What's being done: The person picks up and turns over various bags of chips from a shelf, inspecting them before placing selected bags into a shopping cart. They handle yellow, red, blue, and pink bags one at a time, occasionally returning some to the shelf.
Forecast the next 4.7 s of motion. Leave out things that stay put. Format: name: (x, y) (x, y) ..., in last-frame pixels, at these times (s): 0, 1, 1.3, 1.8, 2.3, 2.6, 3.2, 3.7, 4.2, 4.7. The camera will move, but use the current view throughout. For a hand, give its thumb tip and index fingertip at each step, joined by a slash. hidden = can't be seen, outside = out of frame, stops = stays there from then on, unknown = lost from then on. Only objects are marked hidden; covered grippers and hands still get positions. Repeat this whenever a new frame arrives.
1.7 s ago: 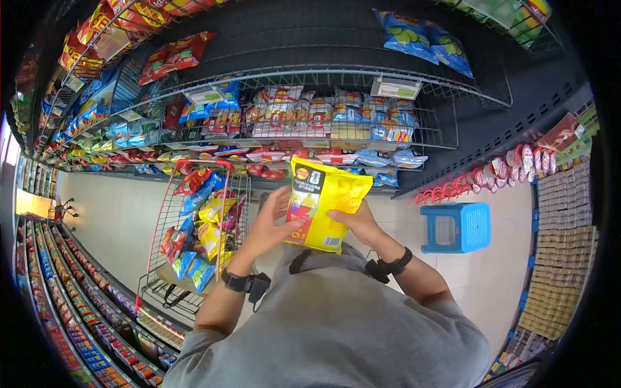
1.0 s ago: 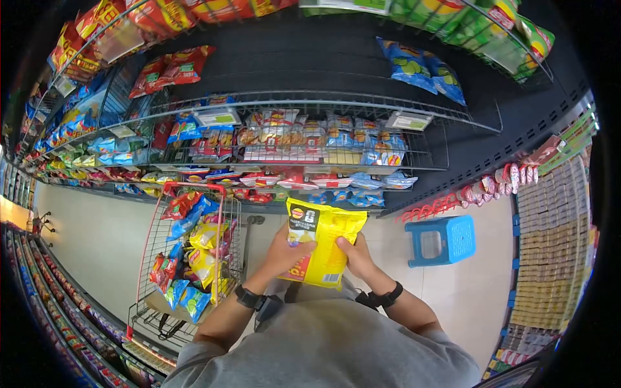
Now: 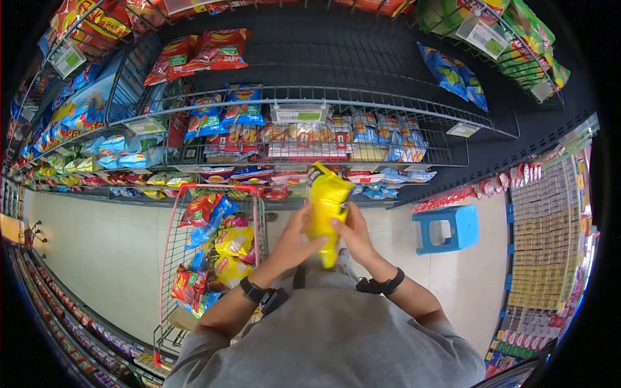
yellow Lay's chip bag: (328, 211) (366, 227) (388, 211) (390, 219) (392, 190) (345, 170) (305, 138) (297, 114) stops
left hand: (324, 238)/(310, 206) (367, 215)/(366, 212) (392, 227)/(378, 206) (395, 214)/(391, 213) (390, 203)/(370, 183) (359, 179)/(347, 164) (299, 143)/(296, 141) (271, 157)/(273, 150) (278, 261)/(279, 257) (236, 300)/(238, 301)
right hand: (332, 220)/(339, 202) (392, 220)/(377, 217) (406, 217)/(405, 198) (423, 217)/(405, 215) (410, 201)/(404, 184) (377, 198)/(372, 169) (323, 141)/(322, 138) (329, 174)/(325, 170) (323, 231)/(318, 229) (305, 269)/(301, 267)

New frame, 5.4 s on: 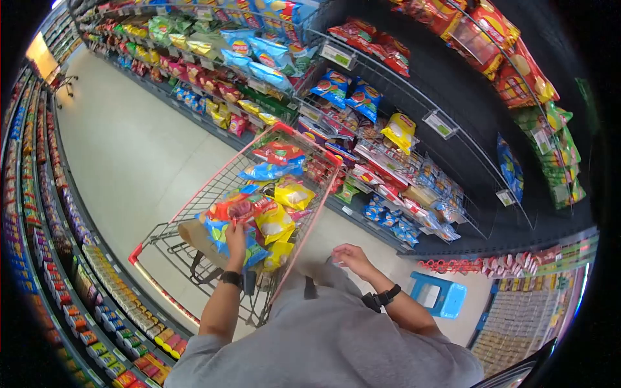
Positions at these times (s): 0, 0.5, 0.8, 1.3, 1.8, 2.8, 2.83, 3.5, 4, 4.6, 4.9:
red Lay's chip bag: (231, 210) (378, 242) (407, 261) (434, 264) (416, 224) (377, 185) (376, 184) (353, 149) (392, 137) (434, 80) (430, 78)
left hand: (240, 221)/(244, 221) (360, 278)/(365, 269) (406, 277)/(402, 254) (437, 271)/(441, 250) (436, 235)/(431, 219) (379, 173)/(368, 165) (377, 172)/(367, 164) (363, 163)/(351, 143) (403, 123)/(395, 114) (454, 67)/(443, 54) (423, 104)/(423, 96)
right hand: (338, 256)/(333, 251) (405, 248)/(387, 239) (428, 278)/(430, 258) (451, 274)/(454, 264) (451, 249)/(460, 233) (405, 179)/(394, 178) (403, 178)/(392, 177) (373, 161)/(377, 137) (437, 152)/(432, 126) (477, 81)/(464, 84) (480, 121)/(472, 115)

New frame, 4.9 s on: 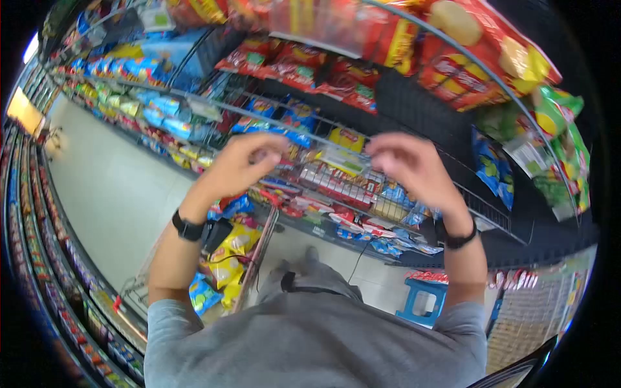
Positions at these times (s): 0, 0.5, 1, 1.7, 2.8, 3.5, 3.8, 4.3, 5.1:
red Lay's chip bag: (349, 83) (349, 83) (347, 85) (353, 85) (244, 66) (229, 72) stops
blue lime Lay's chip bag: (215, 216) (215, 216) (215, 216) (215, 216) (215, 216) (215, 216) (215, 216) (211, 217) (368, 273)
left hand: (277, 160)/(284, 144) (233, 271)/(234, 270) (254, 263)/(256, 258) (214, 181)/(217, 170) (222, 55)/(224, 34) (188, 190)/(190, 186) (214, 227)/(211, 223) (221, 216)/(217, 216) (352, 315)/(349, 314)
right hand: (383, 163)/(373, 149) (299, 247)/(284, 231) (359, 69)/(369, 78) (373, 71)/(373, 71) (257, 55)/(263, 51) (224, 203)/(210, 188) (273, 240)/(267, 235) (315, 276)/(311, 269) (399, 273)/(370, 269)

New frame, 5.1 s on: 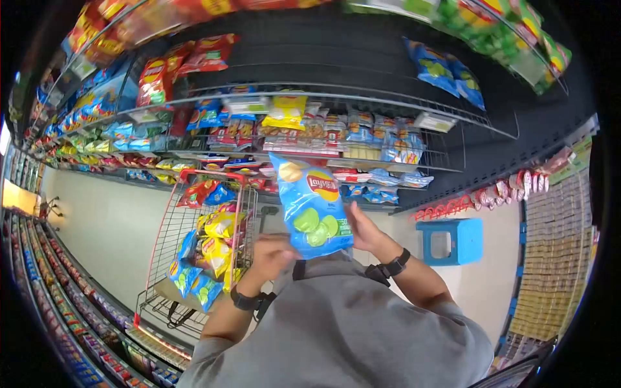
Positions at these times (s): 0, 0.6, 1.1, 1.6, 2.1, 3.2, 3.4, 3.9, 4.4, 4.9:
blue lime Lay's chip bag: (312, 208) (422, 198) (401, 212) (324, 188) (278, 205) (292, 189) (297, 187) (298, 189) (300, 175) (302, 188)
left hand: (290, 251)/(295, 253) (393, 223)/(385, 194) (400, 227)/(388, 195) (321, 222)/(303, 191) (266, 218)/(266, 194) (262, 181)/(264, 172) (268, 208)/(271, 189) (277, 217)/(282, 205) (272, 202)/(270, 171) (275, 204)/(283, 186)
right hand: (351, 200)/(323, 206) (423, 226)/(435, 197) (409, 228)/(409, 204) (327, 211)/(335, 186) (290, 201)/(297, 182) (291, 185)/(294, 183) (302, 180)/(294, 182) (306, 180)/(294, 181) (284, 186)/(303, 169) (316, 202)/(324, 182)

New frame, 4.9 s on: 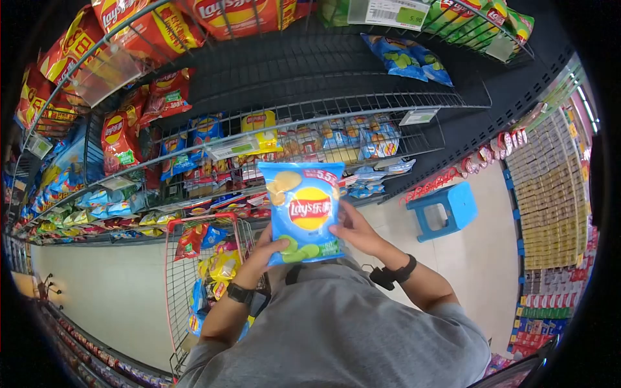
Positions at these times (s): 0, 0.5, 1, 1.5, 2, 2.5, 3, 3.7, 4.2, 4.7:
blue lime Lay's chip bag: (304, 212) (346, 133) (351, 59) stops
yellow Lay's chip bag: (224, 265) (224, 265) (224, 265) (224, 265) (224, 265) (224, 265) (210, 274) (305, 219) (364, 200) (347, 184)
left hand: (290, 241)/(288, 218) (379, 165)/(342, 125) (349, 52)/(318, 36) (315, 246)/(316, 238) (256, 285)/(255, 280) (229, 270)/(243, 276) (211, 278)/(214, 280) (289, 247)/(273, 222) (365, 206)/(349, 190) (363, 200)/(345, 183)
right hand: (330, 227)/(330, 204) (418, 146)/(404, 117) (409, 54)/(406, 39) (369, 207)/(362, 204) (301, 252)/(294, 250) (273, 264)/(268, 262) (269, 268)/(265, 266) (317, 223)/(313, 200) (380, 204)/(370, 191) (376, 212)/(370, 183)

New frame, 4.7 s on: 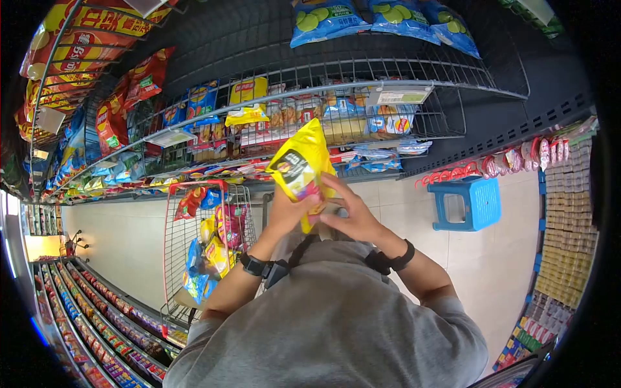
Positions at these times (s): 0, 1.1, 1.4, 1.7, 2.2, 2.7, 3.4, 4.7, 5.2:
yellow Lay's chip bag: (305, 173) (315, 196) (315, 196) (316, 197) (307, 185) (300, 167) (284, 96) stops
left hand: (317, 197)/(302, 171) (301, 199)/(297, 182) (304, 198)/(301, 182) (304, 198)/(302, 183) (307, 205)/(291, 180) (281, 178)/(281, 160) (252, 115)/(253, 113) (223, 282)/(223, 281) (202, 287)/(209, 285)
right hand: (324, 216)/(326, 178) (326, 198)/(320, 192) (328, 199)/(321, 193) (328, 200)/(321, 193) (315, 211)/(321, 173) (314, 185)/(319, 159) (280, 122)/(287, 111) (282, 173)/(277, 170) (282, 182)/(278, 171)

